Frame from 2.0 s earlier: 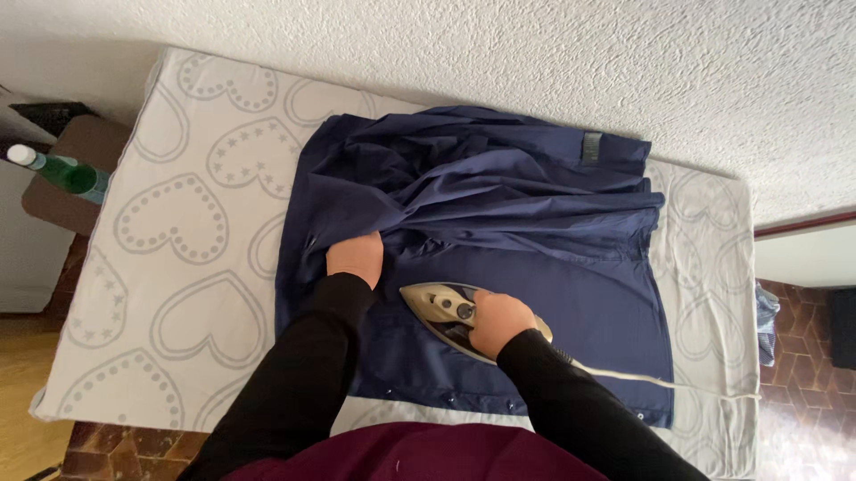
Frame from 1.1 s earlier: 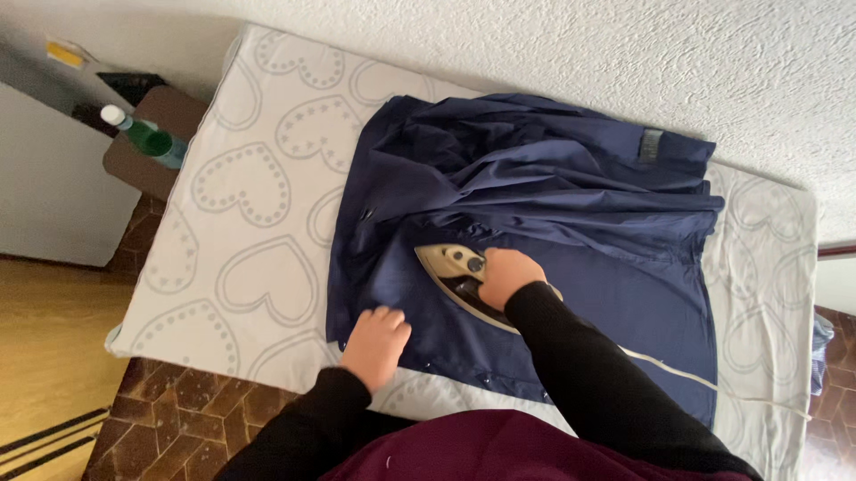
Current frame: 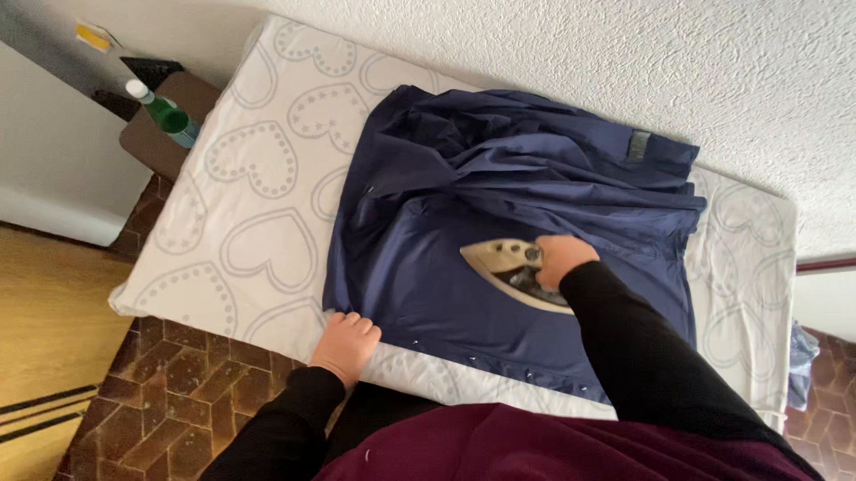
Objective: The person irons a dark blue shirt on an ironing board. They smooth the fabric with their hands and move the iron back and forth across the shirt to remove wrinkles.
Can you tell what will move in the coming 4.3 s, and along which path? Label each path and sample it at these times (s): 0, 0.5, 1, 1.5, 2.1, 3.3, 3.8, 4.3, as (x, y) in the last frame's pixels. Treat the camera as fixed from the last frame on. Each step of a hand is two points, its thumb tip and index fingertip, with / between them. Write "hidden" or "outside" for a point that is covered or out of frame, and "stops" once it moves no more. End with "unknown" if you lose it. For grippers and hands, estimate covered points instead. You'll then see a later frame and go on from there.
beige and black steam iron: (528, 271) (557, 344) (488, 324) (448, 298) (471, 278) (456, 272) (453, 259) (442, 280)
left hand: (372, 335)/(368, 342) (371, 334)/(369, 338) (369, 333)/(369, 336) (359, 239)/(364, 238) (366, 214)/(347, 159) (377, 240)/(392, 221) (344, 250)/(337, 241) (356, 238)/(365, 226)
right hand: (539, 271)/(540, 255) (569, 360)/(559, 336) (497, 328)/(494, 314) (454, 298)/(455, 287) (479, 280)/(485, 273) (466, 270)/(470, 265) (463, 256)/(468, 254) (448, 279)/(455, 273)

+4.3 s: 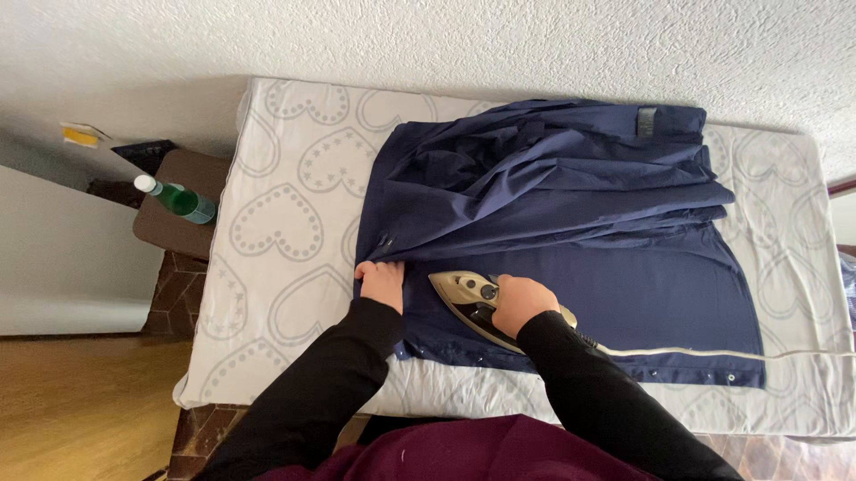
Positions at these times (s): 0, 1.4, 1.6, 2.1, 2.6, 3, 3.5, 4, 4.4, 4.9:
beige and black steam iron: (495, 307) (485, 278) (481, 278) (528, 307) (524, 308) (539, 301) (504, 335) (471, 316) (489, 298) (495, 286)
left hand: (392, 280)/(396, 265) (385, 281)/(348, 258) (382, 299)/(347, 265) (382, 339)/(350, 297) (409, 362)/(355, 330) (392, 379)/(345, 344) (387, 372)/(345, 338) (389, 368)/(352, 335) (387, 321)/(387, 293) (402, 256)/(388, 248)
right hand: (501, 305)/(505, 297) (492, 273)/(497, 271) (490, 272)/(491, 268) (542, 315)/(532, 294) (536, 317)/(532, 300) (552, 306)/(544, 289) (515, 344)/(506, 329) (477, 315)/(478, 304) (496, 292)/(500, 285) (504, 286)/(508, 278)

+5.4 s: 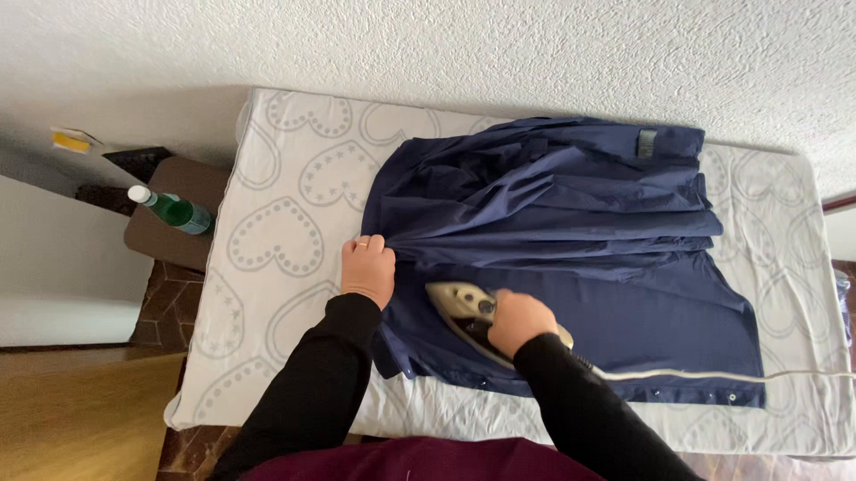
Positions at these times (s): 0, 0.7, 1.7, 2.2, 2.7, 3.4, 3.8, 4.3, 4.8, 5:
beige and black steam iron: (492, 322) (466, 299) (456, 301) (454, 345) (448, 335) (467, 324) (453, 301) (444, 331) (499, 342) (518, 342)
dark blue shirt: (551, 261) (550, 261) (552, 268) (553, 272) (556, 273) (551, 269) (551, 268) (550, 275) (548, 283) (549, 285)
left hand: (385, 265)/(383, 269) (380, 263)/(377, 273) (377, 322)/(346, 278) (370, 328)/(346, 297) (371, 322)/(352, 303) (366, 289)/(358, 274) (362, 296)/(360, 287) (370, 338)/(345, 306) (394, 379)/(342, 336) (379, 383)/(341, 337)
right hand: (496, 322)/(504, 312) (472, 294)/(477, 287) (467, 293)/(469, 289) (457, 349)/(456, 339) (454, 331)/(452, 322) (472, 320)/(473, 312) (451, 298)/(455, 290) (446, 331)/(448, 320) (511, 343)/(499, 334) (534, 352)/(519, 338)

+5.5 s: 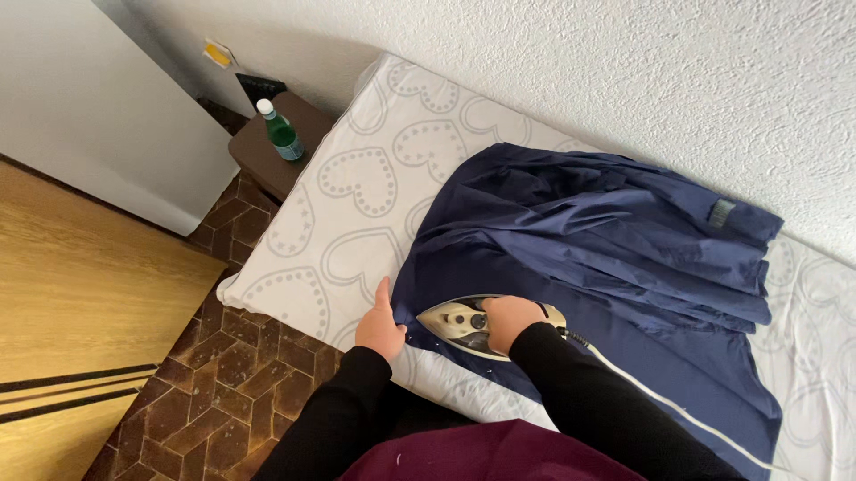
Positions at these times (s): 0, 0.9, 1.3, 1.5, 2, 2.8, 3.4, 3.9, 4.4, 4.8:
beige and black steam iron: (488, 326) (510, 274) (492, 314) (497, 335) (531, 343) (535, 291) (543, 310) (526, 292) (549, 336) (629, 333)
left hand: (402, 326)/(383, 278) (403, 326)/(386, 281) (401, 325)/(386, 282) (398, 324)/(382, 281) (396, 323)/(381, 283) (439, 328)/(443, 318) (459, 263)/(471, 242) (463, 273)/(466, 255) (475, 338)/(479, 296) (484, 349)/(490, 311)
right hand: (495, 329)/(492, 317) (518, 267)/(522, 263) (500, 314)/(499, 303) (506, 340)/(502, 330) (542, 353)/(532, 339) (547, 282)/(551, 280) (559, 312)/(559, 307) (536, 289)/(539, 290) (561, 338)/(560, 334) (647, 334)/(644, 322)

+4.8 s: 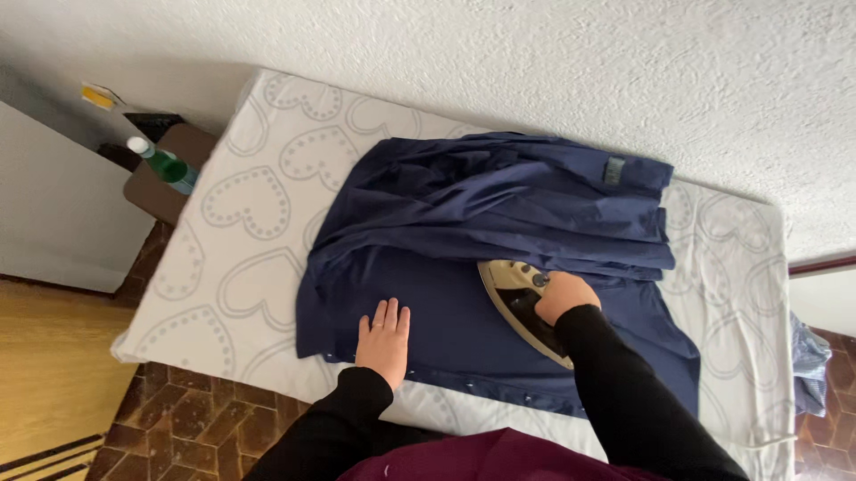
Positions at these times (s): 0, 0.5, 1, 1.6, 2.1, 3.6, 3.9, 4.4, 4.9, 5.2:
beige and black steam iron: (535, 305) (571, 361) (607, 328) (641, 372) (677, 391) (708, 388) (707, 395) (707, 386) (700, 369) (697, 350)
dark blue shirt: (502, 270) (502, 270) (502, 270) (502, 270) (502, 270) (502, 270) (494, 269) (487, 256) (490, 253) (496, 251)
left hand: (404, 348)/(405, 310) (441, 370)/(432, 323) (440, 369)/(444, 318) (432, 362)/(453, 320) (453, 355)/(468, 323) (577, 323)/(579, 320) (645, 291)/(647, 295) (643, 263)/(645, 268) (659, 247)/(661, 253) (675, 250)/(680, 257)
right hand: (548, 303)/(549, 291) (579, 368)/(580, 351) (621, 326)/(617, 311) (662, 373)/(656, 362) (695, 402)/(688, 385) (734, 397)/(725, 372) (723, 399)/(715, 387) (708, 393)/(721, 391) (696, 369)/(714, 368) (691, 343)/(710, 347)

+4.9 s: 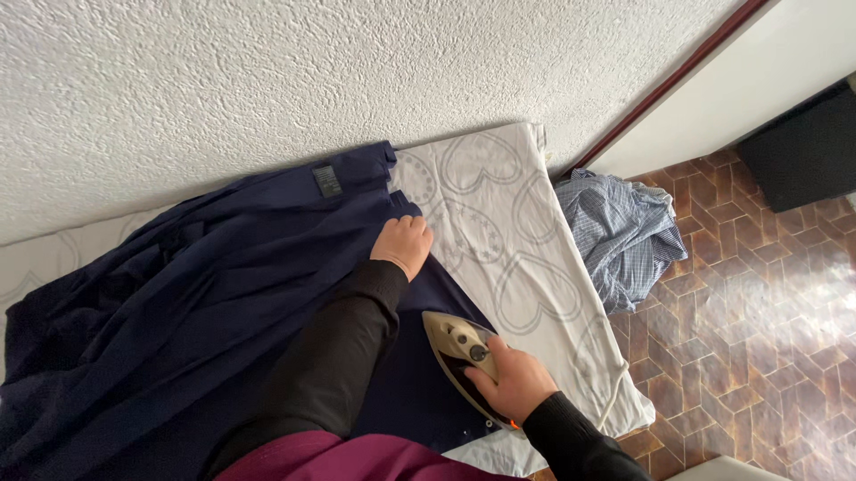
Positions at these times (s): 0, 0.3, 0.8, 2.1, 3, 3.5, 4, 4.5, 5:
beige and black steam iron: (475, 365) (465, 346) (461, 305) (462, 293) (415, 320) (452, 358) (480, 309) (471, 314) (466, 311)
dark blue shirt: (234, 350) (233, 349) (253, 360) stops
left hand: (413, 236)/(417, 241) (425, 234)/(430, 241) (389, 314)/(398, 304) (299, 341)/(310, 315) (316, 368)/(320, 348) (348, 383)/(334, 347) (337, 384)/(333, 355) (321, 390)/(329, 357) (322, 389)/(330, 355)
right hand: (468, 371)/(491, 352) (454, 344)/(479, 332) (444, 288)/(475, 282) (474, 295)/(470, 269) (429, 327)/(413, 300) (469, 375)/(462, 345) (492, 304)/(499, 297) (489, 316)/(490, 305) (498, 312)/(489, 308)

